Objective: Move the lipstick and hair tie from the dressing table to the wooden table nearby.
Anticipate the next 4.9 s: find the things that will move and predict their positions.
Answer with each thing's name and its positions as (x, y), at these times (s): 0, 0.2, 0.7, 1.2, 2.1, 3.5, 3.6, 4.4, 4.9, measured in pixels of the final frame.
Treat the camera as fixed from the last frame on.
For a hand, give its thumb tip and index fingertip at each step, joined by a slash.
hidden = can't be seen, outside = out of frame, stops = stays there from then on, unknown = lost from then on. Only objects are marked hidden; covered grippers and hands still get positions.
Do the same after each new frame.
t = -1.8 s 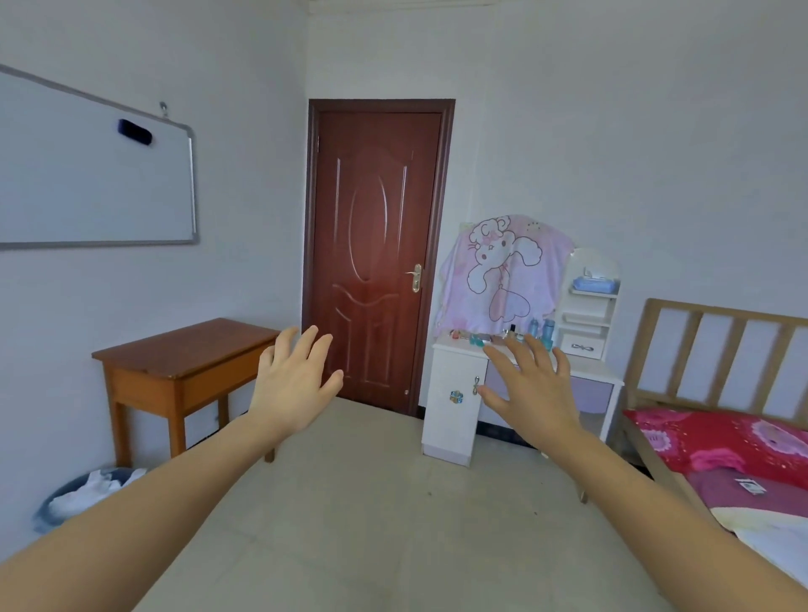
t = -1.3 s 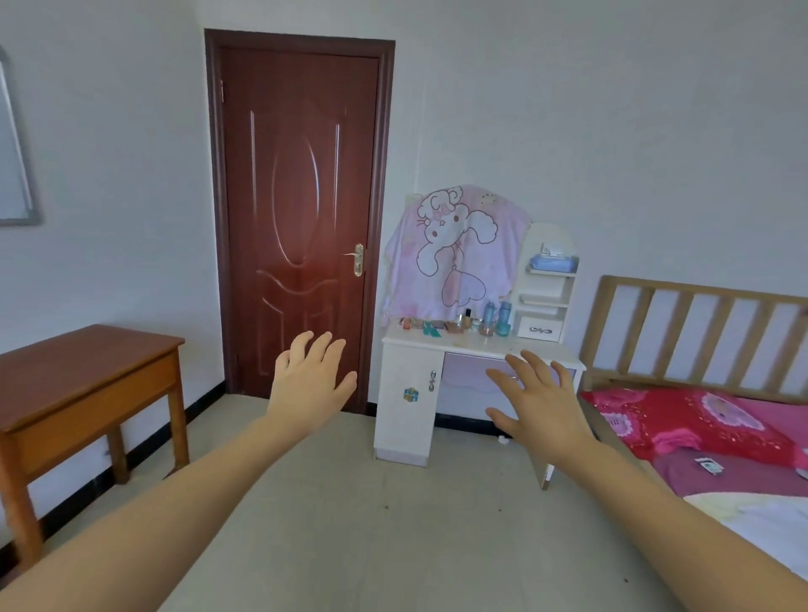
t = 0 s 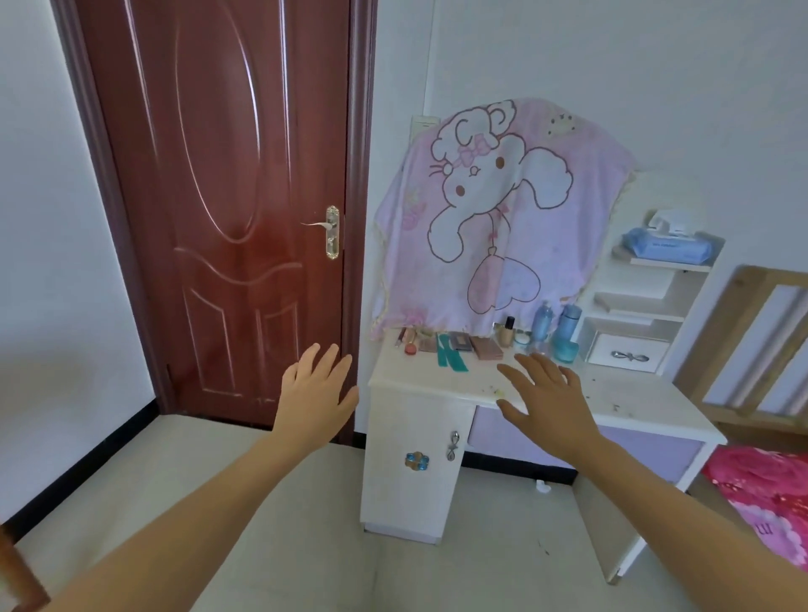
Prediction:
dark red lip gloss with silver cap: (401, 336) (401, 336) (401, 336) (401, 336) (402, 329) (324, 329) (291, 334) outside outside
pink lipstick tube: hidden hidden hidden hidden (404, 343) (322, 344) (288, 351) outside outside
gold cosmetic tube: hidden hidden (412, 337) (412, 337) (412, 340) (352, 325) (325, 327) (47, 478) outside
pale green scrunchie hair tie: hidden hidden (423, 330) (423, 330) (418, 334) (355, 323) (327, 324) (56, 456) outside
left hand: (359, 379)/(347, 351) (388, 336)/(375, 315) (372, 324)/(365, 310) (386, 329)/(382, 322) (402, 335)/(399, 329) (323, 338)/(322, 337) (292, 345)/(291, 343) outside outside
right hand: (500, 402)/(505, 375) (489, 347)/(491, 326) (430, 357)/(434, 351) (419, 340)/(423, 336) (410, 333)/(419, 334) (364, 338)/(362, 328) (338, 338)/(333, 329) (69, 463)/(57, 458) outside

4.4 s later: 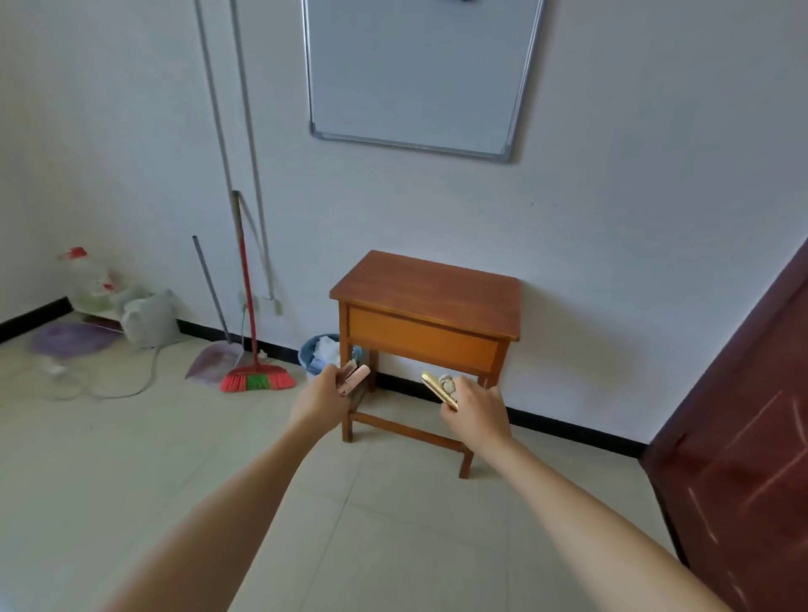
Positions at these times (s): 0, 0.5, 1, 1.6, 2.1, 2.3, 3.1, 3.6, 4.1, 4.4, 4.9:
dark red lip gloss with silver cap: (346, 371) (303, 314) (306, 270) (345, 256) (374, 252) stops
pink lipstick tube: (355, 379) (311, 318) (312, 271) (348, 256) (378, 252) stops
gold cosmetic tube: (439, 391) (373, 316) (358, 277) (380, 267) (401, 258) (403, 257) (403, 256) (404, 257) (393, 256) (388, 252) (387, 259)
pale green scrunchie hair tie: (448, 385) (379, 311) (363, 272) (383, 264) (404, 254) (407, 253) (406, 253) (407, 253) (396, 253) stops
left hand: (341, 391)/(341, 384) (301, 331)/(300, 325) (301, 282)/(302, 278) (340, 262)/(342, 259) (372, 255)/(372, 255) (377, 257)/(376, 256) (381, 256)/(376, 255) (380, 255)/(376, 255) (369, 264)/(372, 261) stops
right hand: (445, 395)/(450, 387) (376, 320)/(383, 318) (360, 278)/(366, 276) (379, 268)/(386, 268) (399, 258)/(405, 258) (403, 257)/(407, 258) (403, 256)/(407, 258) (403, 258)/(408, 259) (392, 257)/(397, 260) (386, 254)/(392, 256) (391, 258)/(394, 257)

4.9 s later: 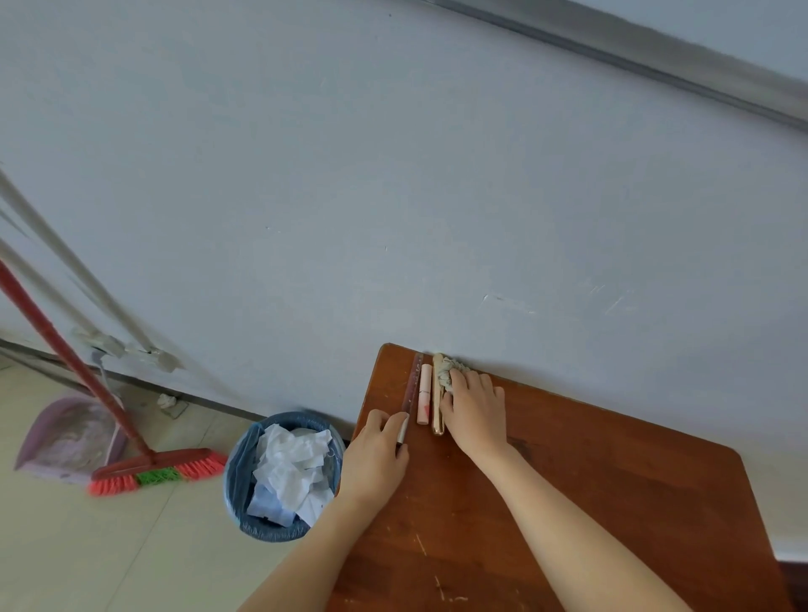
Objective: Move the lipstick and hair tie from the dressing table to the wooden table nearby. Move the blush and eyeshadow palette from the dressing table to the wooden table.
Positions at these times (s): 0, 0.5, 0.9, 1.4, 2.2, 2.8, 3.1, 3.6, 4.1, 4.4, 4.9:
left hand: (401, 439)/(404, 409) (415, 437)/(406, 396) (426, 445)/(409, 428) (578, 553)/(570, 477) unknown
right hand: (449, 396)/(453, 378) (459, 402)/(462, 374) (510, 446)/(518, 398) outside/(681, 579) unknown

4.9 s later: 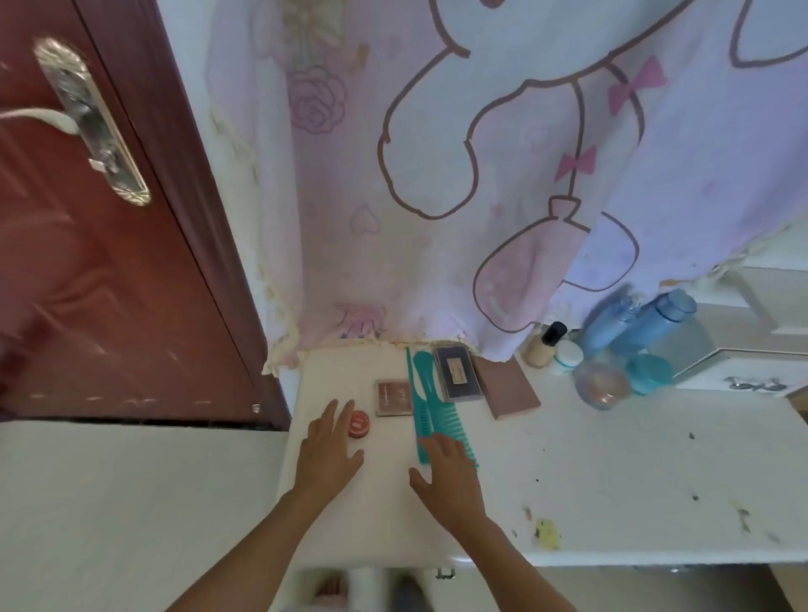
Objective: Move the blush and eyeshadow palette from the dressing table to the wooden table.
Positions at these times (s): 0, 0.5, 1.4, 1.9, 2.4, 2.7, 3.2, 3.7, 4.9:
small round red blush pot: (357, 424) (358, 438) outside hidden hidden hidden hidden hidden hidden
small square eyeshadow palette: (394, 397) (388, 400) outside hidden hidden hidden hidden hidden hidden
left hand: (362, 441)/(348, 391) (362, 477)/(366, 450) outside unknown
right hand: (408, 462)/(418, 428) (399, 413)/(379, 382) outside unknown

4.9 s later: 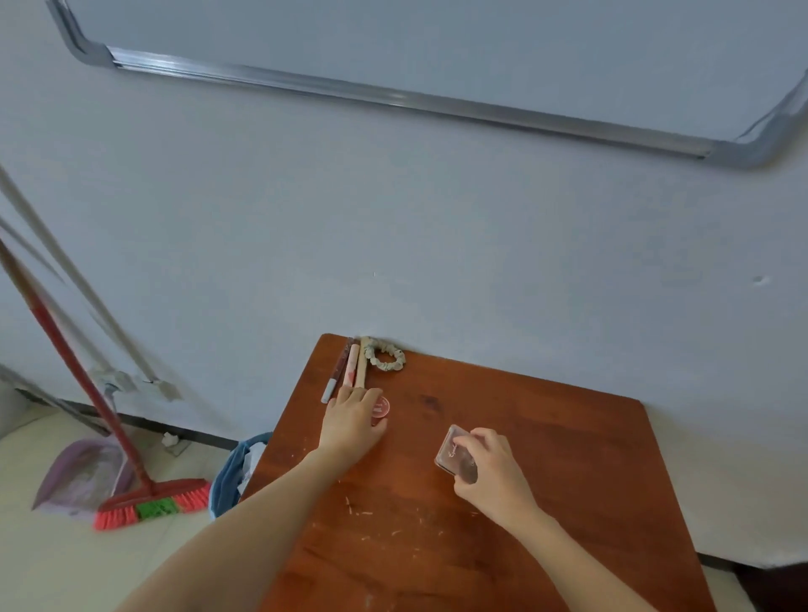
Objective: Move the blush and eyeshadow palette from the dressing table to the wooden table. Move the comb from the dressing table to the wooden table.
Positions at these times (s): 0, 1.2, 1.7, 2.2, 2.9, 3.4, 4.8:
small round red blush pot: (379, 406) (379, 386) (379, 386) (379, 386) (379, 386) hidden hidden
small square eyeshadow palette: (458, 453) (419, 370) (420, 368) (420, 368) (420, 368) hidden hidden
left hand: (386, 409)/(381, 379) (364, 423)/(346, 414) (366, 433)/(350, 422) (386, 463)/(376, 416) outside unknown
right hand: (451, 469)/(449, 430) (420, 379)/(415, 356) (427, 392)/(427, 361) (482, 435)/(487, 401) outside unknown

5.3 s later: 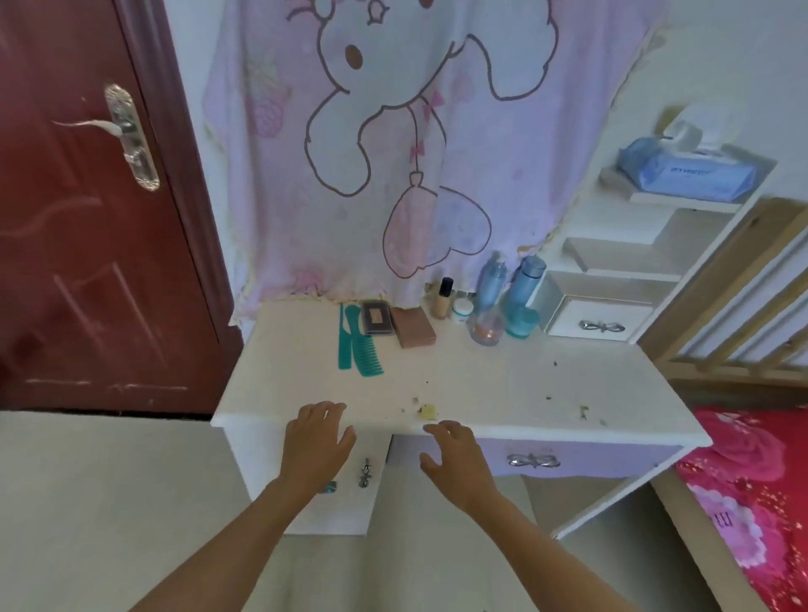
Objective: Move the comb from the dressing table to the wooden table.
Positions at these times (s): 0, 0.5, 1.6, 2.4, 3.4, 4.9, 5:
teal rat-tail comb: (343, 343) (343, 343) (343, 343) (335, 333) (208, 344) hidden hidden
teal wide-tooth comb: (362, 344) (362, 344) (360, 335) (379, 336) (288, 305) hidden hidden
left hand: (351, 419)/(343, 397) (330, 372)/(322, 359) (336, 376)/(323, 380) (350, 348)/(334, 354) (231, 373)/(229, 379) unknown
right hand: (422, 449)/(423, 417) (379, 382)/(381, 366) (370, 359)/(371, 336) (386, 358)/(391, 329) (307, 325)/(299, 288) unknown

